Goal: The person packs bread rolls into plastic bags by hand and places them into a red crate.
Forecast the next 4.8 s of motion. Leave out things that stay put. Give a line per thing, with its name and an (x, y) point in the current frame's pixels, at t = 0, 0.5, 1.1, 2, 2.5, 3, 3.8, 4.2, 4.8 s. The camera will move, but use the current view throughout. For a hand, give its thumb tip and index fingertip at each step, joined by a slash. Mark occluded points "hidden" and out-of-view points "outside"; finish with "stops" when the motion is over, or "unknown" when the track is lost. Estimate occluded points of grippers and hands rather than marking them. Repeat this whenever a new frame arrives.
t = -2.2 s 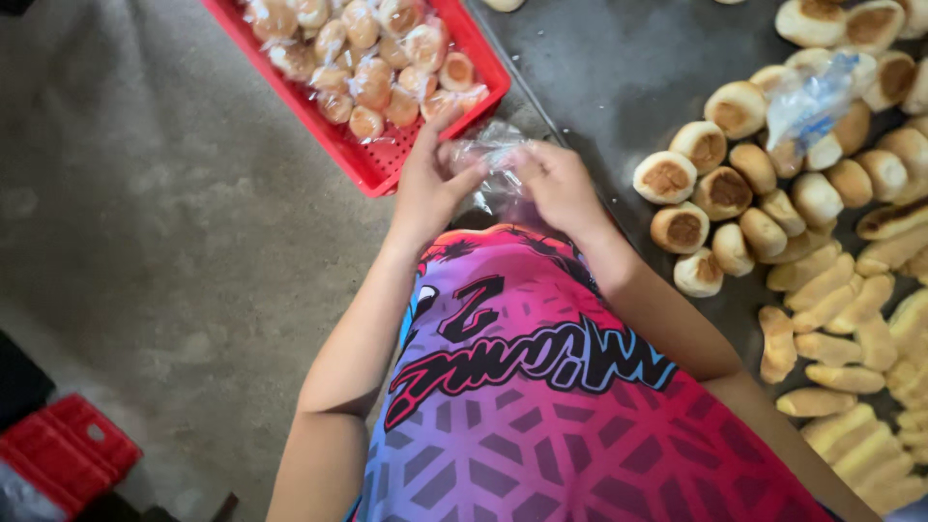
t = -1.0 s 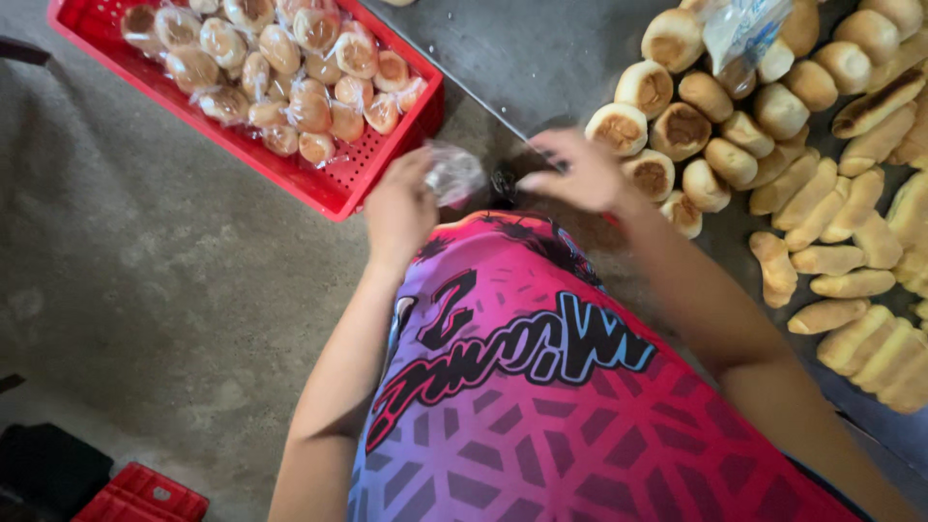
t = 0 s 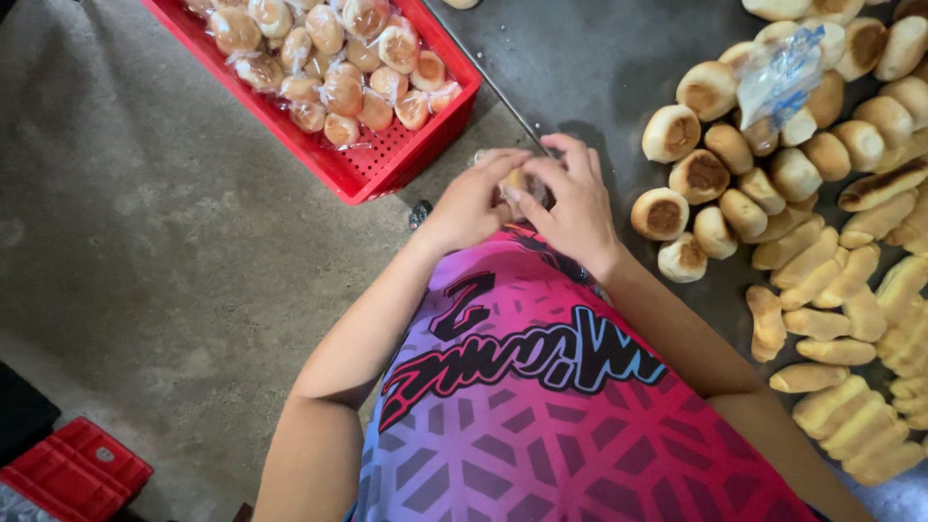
blue-printed pack of plastic bags: (780, 80) (780, 80) (780, 80) (780, 80) (780, 80) (764, 63) (535, 109) (512, 127) (507, 151)
round bread roll: (512, 184) (521, 237) (498, 147) (443, 179) (417, 194) hidden hidden hidden hidden
clear plastic bag: (503, 180) (515, 218) (500, 139) (478, 184) (410, 187) hidden hidden hidden hidden
left hand: (520, 207)/(528, 153) (484, 232)/(489, 187) (467, 173)/(487, 166) (474, 185)/(473, 179) (385, 180)/(379, 176) (363, 197)/(329, 149) (518, 155)/(522, 146) (503, 172)/(503, 153) (498, 164)/(489, 165)
right hand: (516, 195)/(522, 162) (521, 190)/(530, 177) (525, 171)/(514, 174) (488, 173)/(478, 169) (423, 172)/(429, 165) (795, 35)/(816, 26) (532, 143)/(533, 125) (518, 147)/(515, 134) (512, 163)/(506, 154)

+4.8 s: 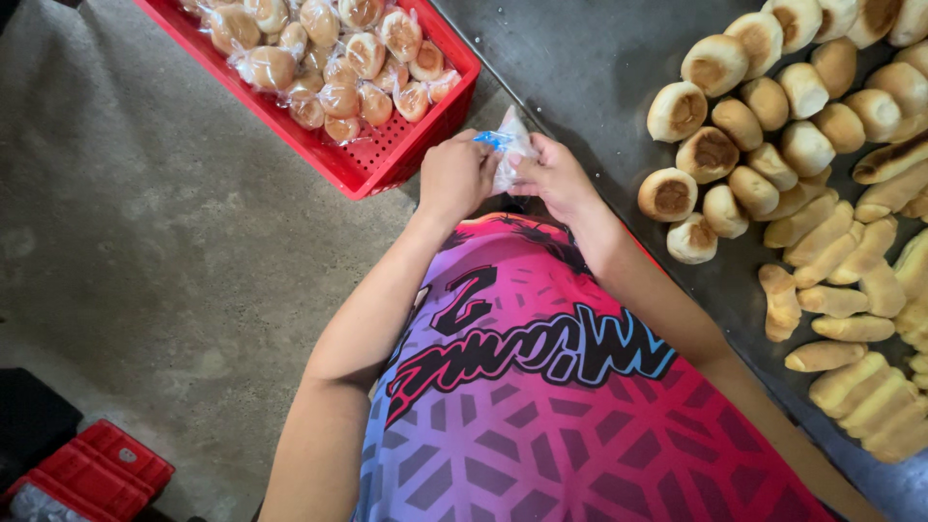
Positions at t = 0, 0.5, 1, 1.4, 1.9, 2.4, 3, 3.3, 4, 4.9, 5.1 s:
blue-printed pack of plastic bags: (508, 146) (506, 138) (577, 50) stops
round bread roll: (715, 65) (715, 65) (715, 65) (715, 65) (715, 65) (715, 65) (715, 65) (715, 65) (694, 80) (488, 167) (498, 236)
clear plastic bag: hidden hidden hidden hidden hidden (516, 184) (566, 153) (492, 169) (479, 158) (487, 155) (503, 204)
bunch of clear plastic bags: hidden hidden (521, 158) (491, 151) (493, 173) (427, 208) hidden hidden hidden (360, 186) hidden
left hand: (500, 159)/(491, 161) (490, 157)/(494, 138) (492, 178)/(502, 171) (473, 153)/(479, 126) (482, 142)/(468, 143) (388, 128)/(413, 138) (506, 175)/(498, 173) (462, 156)/(451, 159) (438, 186)/(442, 132) (471, 179)/(455, 133) (474, 209)/(468, 174)
right hand: (515, 157)/(509, 148) (515, 162)/(511, 141) (617, 78)/(652, 64) (521, 130)/(532, 137) (517, 132)/(507, 153) (538, 140)/(527, 128) (508, 190)/(503, 174) (513, 199)/(506, 174) (688, 79)/(741, 54) (498, 180)/(511, 167) (512, 173)/(521, 164)

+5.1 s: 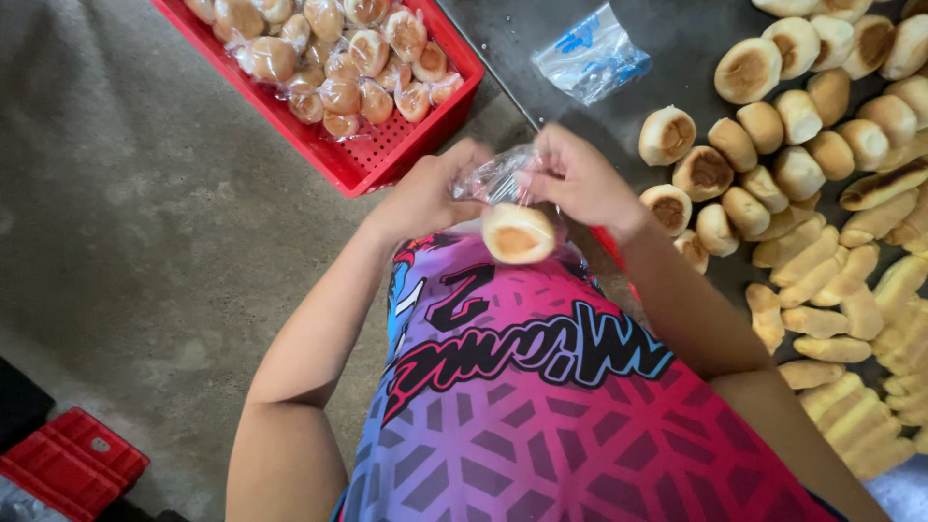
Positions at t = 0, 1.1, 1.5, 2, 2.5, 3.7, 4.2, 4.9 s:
round bread roll: (518, 233) (500, 228) (456, 162) (443, 235) hidden hidden hidden hidden
clear plastic bag: (510, 207) (496, 223) (461, 170) (446, 231) hidden hidden hidden hidden
clear plastic bag: hidden hidden hidden hidden hidden (749, 338) (767, 327) (772, 288)
bunch of clear plastic bags: hidden hidden (384, 205) (341, 252) (468, 224) (669, 295) (703, 307) (712, 270)
left hand: (482, 210)/(478, 175) (496, 197)/(505, 169) (461, 187)/(465, 168) (421, 209)/(413, 209) (451, 195)/(430, 199) (712, 291)/(736, 257) (740, 306)/(747, 289) (761, 257)/(736, 264)
right hand: (522, 177)/(532, 169) (482, 192)/(482, 188) (475, 166)/(465, 165) (431, 193)/(437, 204) (460, 214)/(462, 169) (800, 329)/(788, 317) (829, 319)/(812, 305) (822, 272)/(840, 261)

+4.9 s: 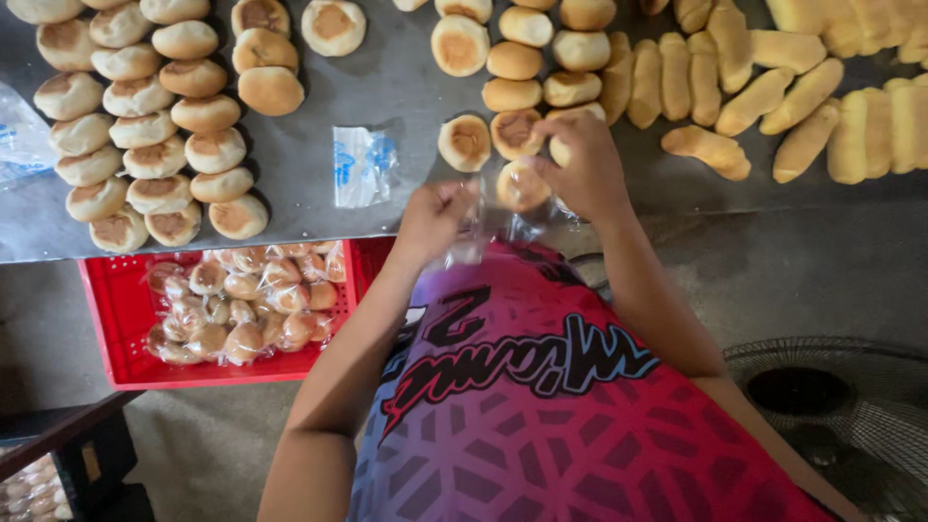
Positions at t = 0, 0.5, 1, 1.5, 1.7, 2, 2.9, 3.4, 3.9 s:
round bread roll: (464, 142) (464, 142) (471, 148) (445, 160) (451, 174) (474, 215) (464, 232) (447, 223) (468, 252)
clear plastic bag: (515, 210) (422, 183) (411, 195) (427, 208) (435, 205) (458, 201) (450, 231) (439, 217) (456, 254)
left hand: (481, 200)/(480, 218) (393, 177)/(386, 176) (364, 215)/(363, 185) (428, 182)/(426, 139) (425, 187)/(438, 132) (447, 214)/(424, 197) (422, 187)/(432, 199) (438, 207)/(435, 150) (460, 233)/(451, 216)
right hand: (518, 170)/(528, 145) (449, 187)/(441, 169) (457, 170)/(453, 124) (432, 183)/(432, 148) (448, 191)/(445, 154) (469, 188)/(487, 186) (480, 180)/(473, 191) (427, 174)/(435, 173) (439, 214)/(446, 211)

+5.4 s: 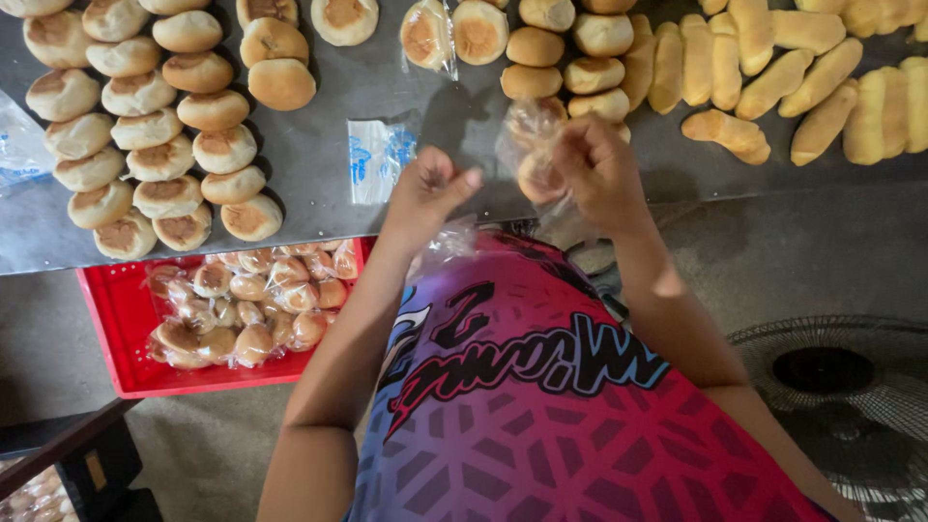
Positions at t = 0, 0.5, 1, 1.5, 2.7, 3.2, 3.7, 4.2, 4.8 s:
round bread roll: (542, 177) (542, 177) (540, 179) (538, 180) (493, 174) (491, 100) (498, 230) (481, 218) (486, 246)
clear plastic bag: (536, 162) (513, 192) (478, 175) (461, 193) (479, 172) (491, 112) (498, 229) (484, 221) (484, 246)
bunch of clear plastic bags: (447, 246) hidden hidden hidden (357, 244) hidden hidden hidden hidden
left hand: (481, 183)/(442, 190) (480, 181)/(481, 180) (452, 185)/(443, 177) (431, 192)/(436, 152) (476, 189)/(450, 136) (475, 172)/(472, 163) (483, 187)/(481, 201) (478, 207)/(479, 152) (484, 225)/(481, 219)
right hand: (560, 143)/(561, 149) (541, 144)/(552, 126) (496, 166)/(494, 149) (517, 218)/(528, 174) (506, 203)/(517, 178) (523, 166)/(518, 156) (532, 188)/(524, 188) (483, 182)/(485, 180) (484, 203)/(484, 210)

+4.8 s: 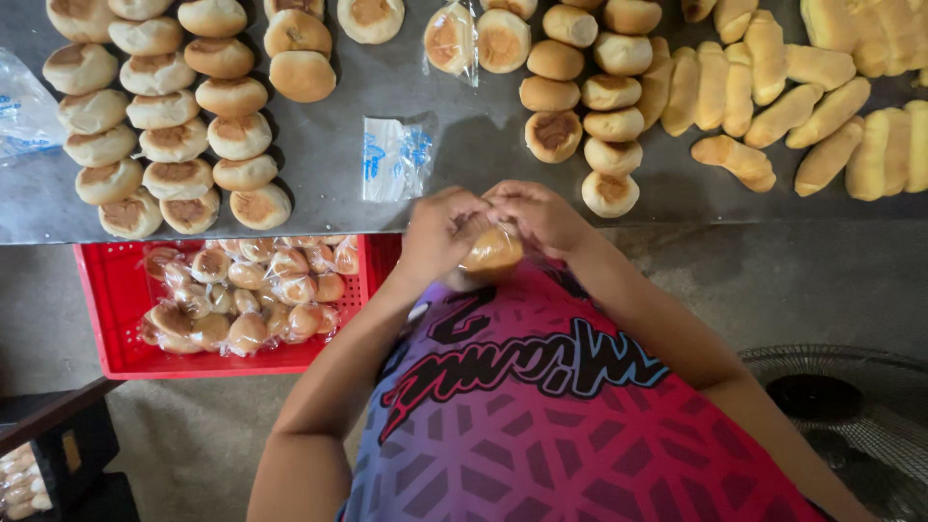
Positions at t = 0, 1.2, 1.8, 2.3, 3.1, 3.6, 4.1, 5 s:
round bread roll: (492, 249) (430, 100) stops
round bread roll with dark top: (552, 133) (552, 133) (552, 133) (533, 151) (541, 170) (516, 209) (496, 177) (517, 146)
clear plastic bag: (490, 249) (427, 100) stops
clear plastic bag: hidden (509, 193) (496, 208) (456, 159) (464, 191) (508, 205) (486, 169) (512, 159)
bunch of clear plastic bags: hidden hidden hidden hidden (364, 225) (430, 228) hidden hidden
left hand: (492, 228)/(490, 221) (482, 199)/(472, 210) (487, 225)/(494, 215) (415, 179)/(425, 133) (436, 211)/(448, 162) (498, 218)/(512, 169) (462, 189)/(453, 135) (482, 219)/(488, 213)
right hand: (493, 206)/(492, 214) (525, 198)/(527, 175) (503, 187)/(510, 179) (522, 196)/(535, 145) (567, 160)/(551, 162) (518, 175)/(523, 195) (501, 194)/(521, 188) (529, 194)/(525, 200)

